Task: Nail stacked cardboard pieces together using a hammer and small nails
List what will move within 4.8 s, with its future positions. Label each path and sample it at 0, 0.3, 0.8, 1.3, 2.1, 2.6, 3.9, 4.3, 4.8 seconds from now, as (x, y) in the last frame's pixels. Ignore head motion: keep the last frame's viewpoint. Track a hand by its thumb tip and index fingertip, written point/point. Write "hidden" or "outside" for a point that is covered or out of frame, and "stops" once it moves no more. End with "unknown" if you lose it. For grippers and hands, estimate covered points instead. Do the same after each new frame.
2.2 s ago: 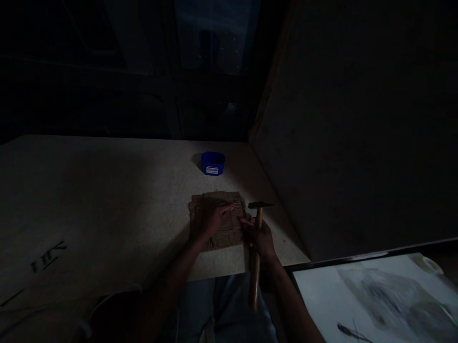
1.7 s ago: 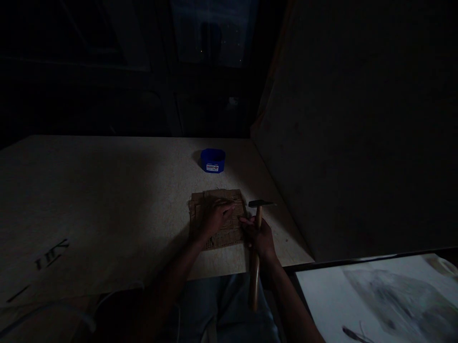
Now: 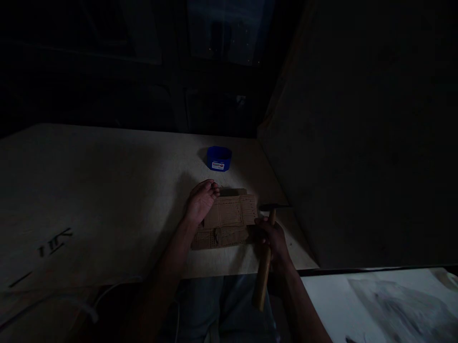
wooden-handled hammer: (269, 238) (272, 239) (271, 237) (273, 238) (271, 253) (275, 258) (260, 232) (259, 238) (258, 238)
left hand: (211, 185)/(213, 184) (221, 192)/(223, 191) (227, 197)/(230, 196) (234, 207)/(236, 206) (232, 209)/(236, 209) (232, 207)/(235, 210) (233, 210)/(235, 211) (232, 206)/(235, 207) (234, 207)/(238, 205)

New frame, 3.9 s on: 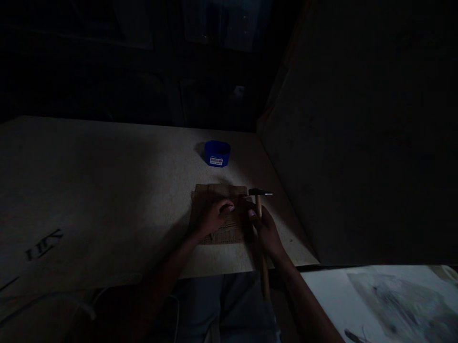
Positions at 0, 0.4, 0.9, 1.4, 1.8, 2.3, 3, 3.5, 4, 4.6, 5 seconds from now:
wooden-handled hammer: (261, 230) (259, 236) (259, 236) (259, 236) (259, 236) (259, 236) (274, 235) (270, 234) stops
left hand: (232, 207)/(235, 208) (232, 203)/(234, 204) (234, 204)/(238, 202) (234, 208)/(240, 206) (234, 208)/(241, 207) (235, 209)/(242, 206) (234, 208)/(236, 197) (234, 209)/(238, 208) (233, 208)/(236, 208) (235, 208)/(237, 211) (234, 209)/(235, 213)

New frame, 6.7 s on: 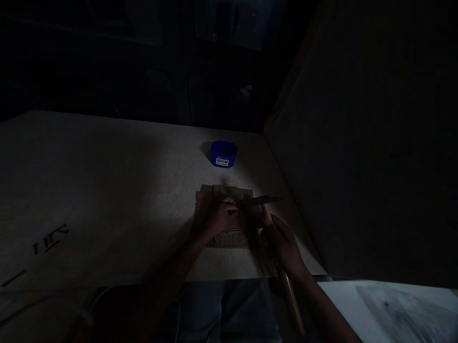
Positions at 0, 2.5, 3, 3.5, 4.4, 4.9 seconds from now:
wooden-handled hammer: (275, 246) hidden hidden (273, 323) (267, 247) (261, 243)
small dark nail: hidden hidden hidden (130, 229) (236, 204) (239, 206)
left hand: (238, 211)/(240, 213) (12, 271)/(2, 283) (19, 267)/(5, 278) (149, 228)/(148, 220) (235, 206)/(235, 205) (236, 207)/(238, 204)

